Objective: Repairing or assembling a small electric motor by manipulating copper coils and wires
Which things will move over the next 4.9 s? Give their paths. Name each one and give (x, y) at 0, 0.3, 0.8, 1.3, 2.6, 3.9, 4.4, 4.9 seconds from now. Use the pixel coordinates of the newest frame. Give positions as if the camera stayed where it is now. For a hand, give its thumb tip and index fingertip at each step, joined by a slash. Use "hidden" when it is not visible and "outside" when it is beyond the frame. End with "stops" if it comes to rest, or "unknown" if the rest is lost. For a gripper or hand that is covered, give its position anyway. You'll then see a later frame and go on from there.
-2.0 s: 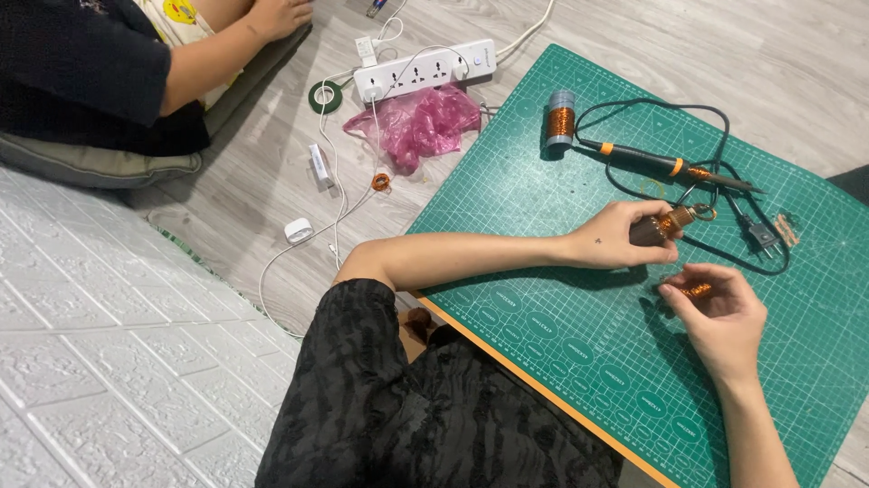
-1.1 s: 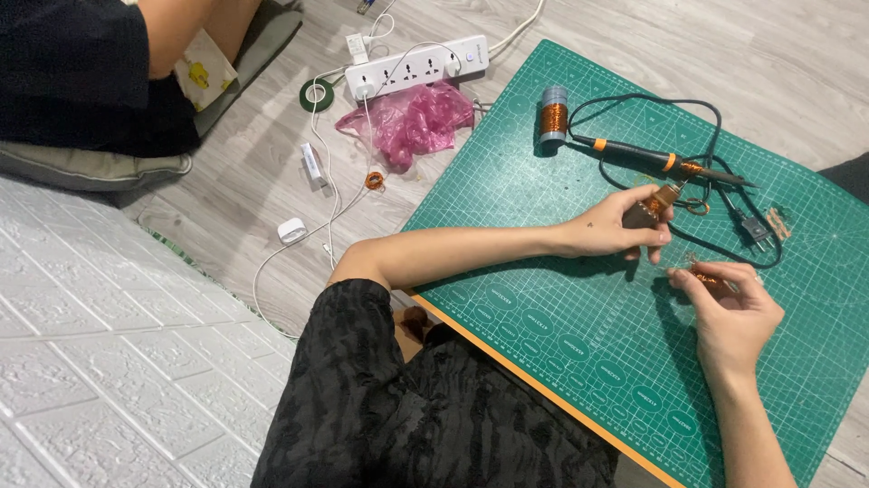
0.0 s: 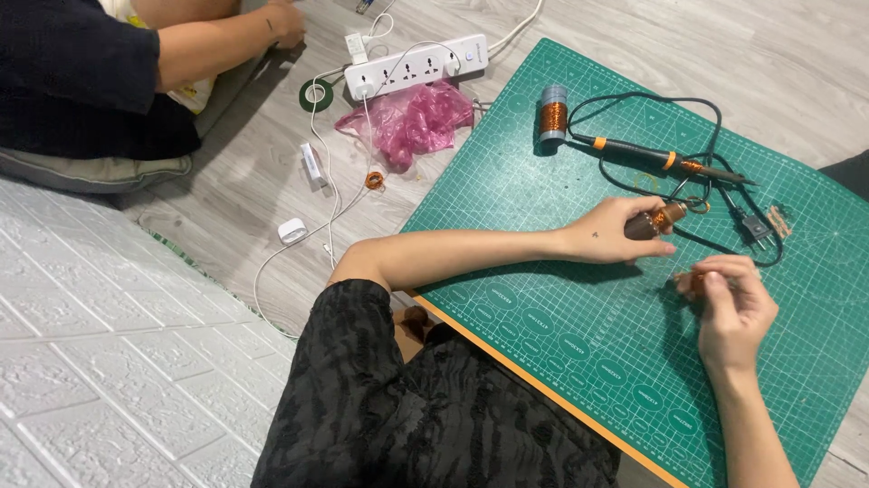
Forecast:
small motor armature with copper windings: (653, 222) (649, 214) (646, 207) (647, 201) (642, 200) (627, 181) stops
loose bundle of coiled copper wire: (697, 282) (713, 282) (745, 260) (770, 261) (751, 280) (753, 275) (723, 298) (747, 280)
left hand: (673, 251)/(665, 235) (667, 240)/(660, 228) (663, 230)/(660, 219) (676, 228)/(662, 213) (668, 222)/(660, 210) (655, 198)/(642, 190) stops
right hand: (709, 270)/(697, 272) (689, 271)/(707, 261) (737, 257)/(754, 266) (767, 268)/(792, 266) (727, 260)/(742, 255) (743, 266)/(745, 259) (700, 302)/(705, 286) (737, 275)/(728, 277)

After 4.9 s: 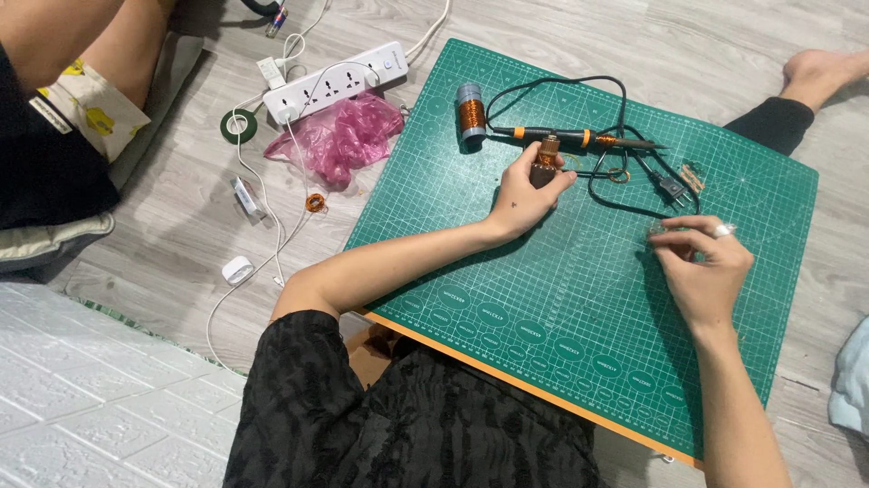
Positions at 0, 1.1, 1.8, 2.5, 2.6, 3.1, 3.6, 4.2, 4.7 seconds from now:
loose bundle of coiled copper wire: (668, 240) (730, 222) (728, 230) (714, 266) (691, 276) (716, 241) (733, 220) (744, 239) (768, 224)
right hand: (660, 237)/(652, 240) (710, 218)/(740, 217) (743, 219)/(752, 219) (713, 237)/(713, 259) (689, 249)/(691, 263) (699, 218)/(699, 216) (718, 211)/(737, 214) (736, 225)/(731, 213) (755, 210)/(773, 200)

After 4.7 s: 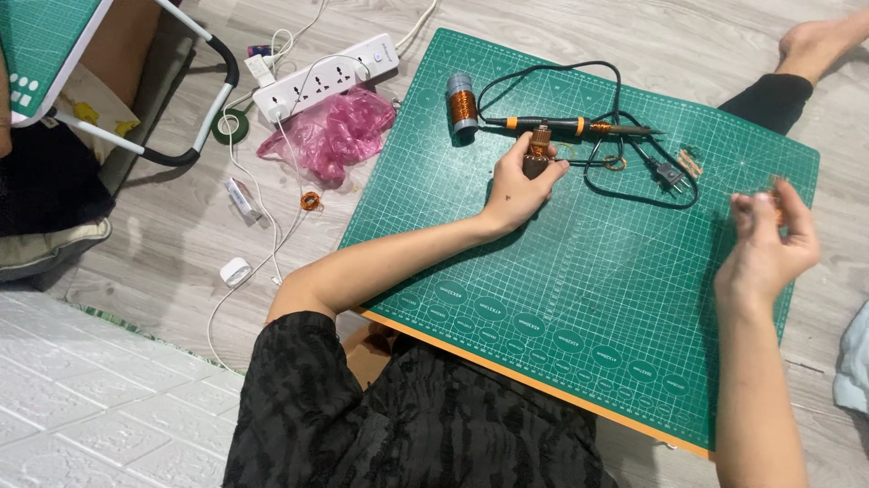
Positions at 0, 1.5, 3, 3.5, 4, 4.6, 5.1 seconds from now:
small motor armature with copper windings: (538, 153) (533, 152) (579, 197) (583, 229) (553, 155) (559, 161) (595, 228)
loose bundle of coiled copper wire: (770, 209) (721, 248) (690, 218) stops
left hand: (564, 161)/(554, 157) (559, 159)/(549, 155) (593, 214)/(598, 198) (599, 245)/(604, 226) (571, 159)/(573, 160) (567, 165)/(573, 163) (600, 242)/(610, 215)
right hand: (756, 195)/(774, 183) (677, 237)/(713, 250) (634, 242)/(624, 235) (611, 239)/(603, 237) (655, 227)/(623, 211) (664, 218)/(645, 196) (597, 245)/(610, 239)

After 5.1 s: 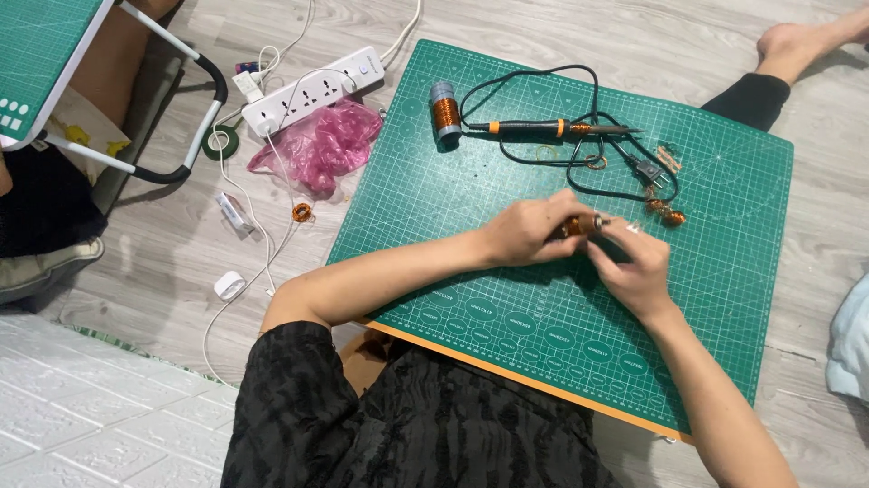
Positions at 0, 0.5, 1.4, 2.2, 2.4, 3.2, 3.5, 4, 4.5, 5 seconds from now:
small motor armature with copper windings: (576, 226) (588, 243) (579, 247) (570, 233) (582, 224) (594, 233) (586, 241) (586, 214) (597, 240) (588, 225)
left hand: (581, 240)/(589, 213) (587, 253)/(600, 226) (582, 260)/(592, 237) (574, 247)/(582, 226) (577, 237)/(583, 215) (585, 247)/(597, 222) (578, 256)/(588, 225) (579, 229)/(584, 201) (585, 254)/(601, 222) (577, 235)/(594, 209)
right hand: (580, 243)/(592, 236) (607, 254)/(593, 238) (597, 238)/(593, 228) (591, 232)/(596, 234) (584, 231)/(588, 234) (607, 231)/(597, 218) (604, 218)/(607, 221) (597, 231)/(595, 230) (616, 238)/(602, 228) (596, 232)/(599, 235)

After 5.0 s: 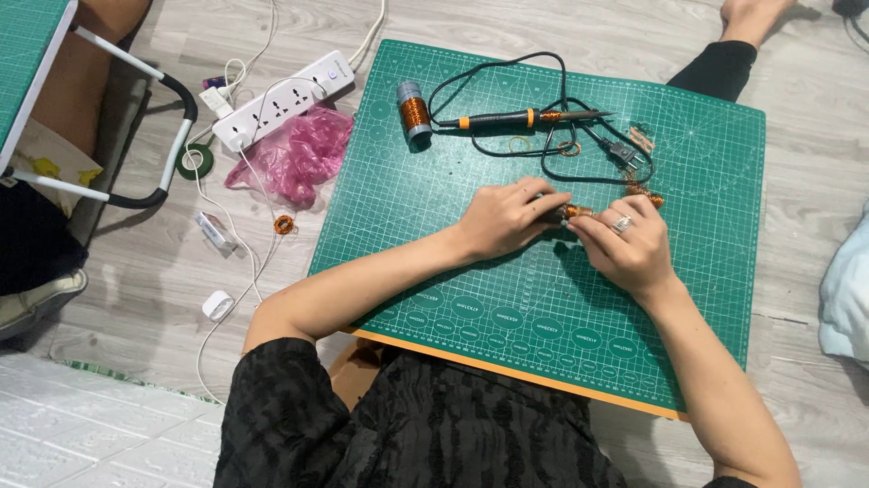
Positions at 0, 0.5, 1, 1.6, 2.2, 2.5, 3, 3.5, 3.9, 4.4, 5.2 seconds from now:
small motor armature with copper windings: (565, 213) (571, 219) (569, 227) (564, 200) (569, 211) (574, 241) (561, 202) (574, 242) (563, 223) (571, 219) (574, 243)
loose bundle of coiled copper wire: (648, 197) (648, 197) (648, 197) (648, 197) (648, 197) hidden hidden hidden hidden hidden (616, 225)
left hand: (556, 223)/(569, 196) (560, 228)/(572, 201) (558, 236)/(569, 214) (558, 213)/(561, 186) (561, 226)/(568, 195) (565, 249)/(576, 224) (555, 217)/(557, 190) (564, 252)/(578, 224) (561, 233)/(569, 207) (561, 235)/(570, 204) (564, 254)/(577, 226)
right hand: (572, 220)/(575, 223) (582, 223)/(575, 221) (583, 215)/(584, 213) (580, 219)/(567, 217) (591, 218)/(583, 223) (590, 204)/(589, 205) (575, 225)/(574, 226) (585, 220)/(579, 217) (577, 224)/(584, 228) (585, 229)/(583, 236) (582, 222)/(584, 218)

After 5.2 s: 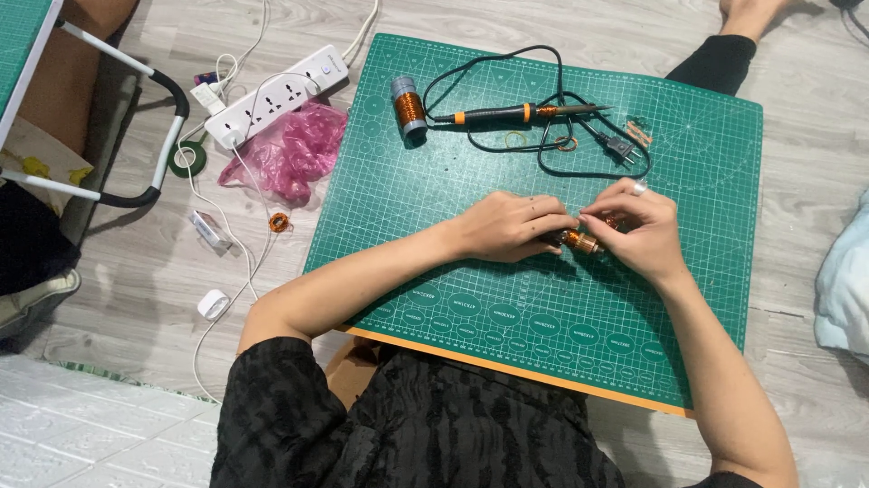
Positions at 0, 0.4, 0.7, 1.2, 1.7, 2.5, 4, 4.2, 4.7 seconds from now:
small motor armature with copper windings: (572, 239) (563, 233) (561, 220) (558, 198) (551, 183) (553, 182) (564, 227) (565, 227) (561, 238)
loose bundle of coiled copper wire: (615, 221) (607, 222) (601, 223) (591, 224) (595, 225) (584, 223) (582, 238) hidden hidden
left hand: (562, 250)/(575, 221) (559, 243)/(572, 216) (555, 223)/(573, 200) (552, 210)/(563, 187) (549, 196)/(554, 171) (549, 197)/(556, 173) (555, 239)/(572, 212) (554, 238)/(573, 211) (556, 249)/(574, 219)
right hand: (579, 217)/(582, 214) (586, 212)/(586, 213) (570, 213)/(572, 213) (580, 219)/(581, 197) (565, 216)/(563, 201) (570, 216)/(557, 201) (580, 225)/(561, 213) (575, 214)/(569, 211) (580, 209)/(583, 212)

